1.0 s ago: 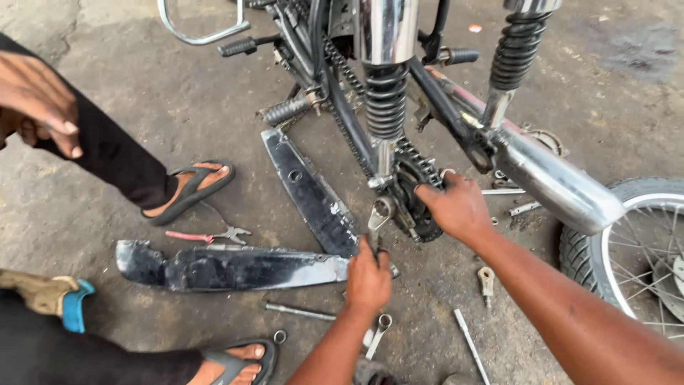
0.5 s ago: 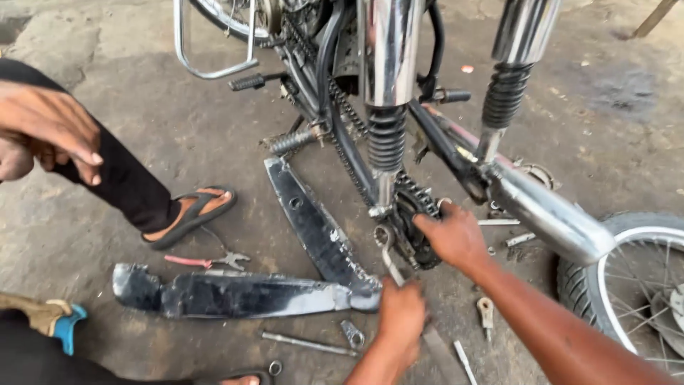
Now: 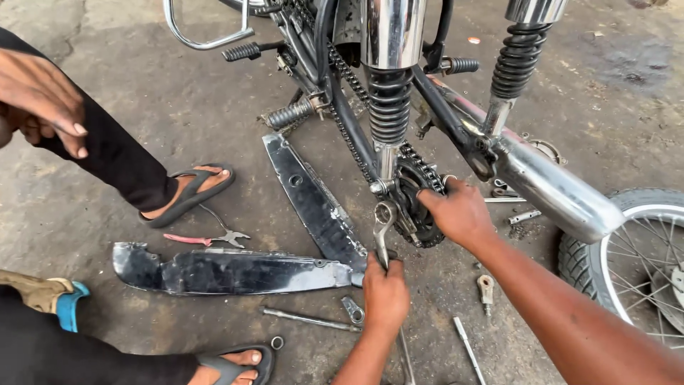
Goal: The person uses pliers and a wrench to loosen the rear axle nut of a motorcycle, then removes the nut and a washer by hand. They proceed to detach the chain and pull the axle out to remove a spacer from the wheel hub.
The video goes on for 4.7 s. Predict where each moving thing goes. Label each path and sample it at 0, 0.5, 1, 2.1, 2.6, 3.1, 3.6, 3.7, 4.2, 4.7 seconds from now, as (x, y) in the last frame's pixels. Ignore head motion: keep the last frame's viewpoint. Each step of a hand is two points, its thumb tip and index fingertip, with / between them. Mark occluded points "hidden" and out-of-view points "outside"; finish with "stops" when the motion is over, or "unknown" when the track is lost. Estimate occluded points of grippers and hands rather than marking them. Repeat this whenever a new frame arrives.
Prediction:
long silver ring wrench: (392, 291) (349, 344) (345, 371) stops
steel axle nut: (386, 210) (386, 210) (381, 213) (385, 210) (374, 219) (362, 223) (356, 223) (359, 226) (370, 250) (385, 257)
left hand: (393, 260)/(377, 252) (369, 306)/(344, 293) (391, 215)/(383, 214) (379, 199)/(390, 221) (372, 213)/(373, 217) (356, 225)/(364, 210) (362, 229)/(363, 215) (366, 238)/(367, 218) (377, 259)/(379, 237) (382, 266)/(388, 236)
right hand: (422, 194)/(454, 182) (422, 193)/(452, 183) (420, 195)/(449, 184) (416, 193)/(443, 187) (414, 192)/(445, 187) (418, 193)/(453, 184) (419, 187)/(457, 178) (414, 187)/(455, 173) (409, 192)/(445, 210) (411, 190)/(447, 205)

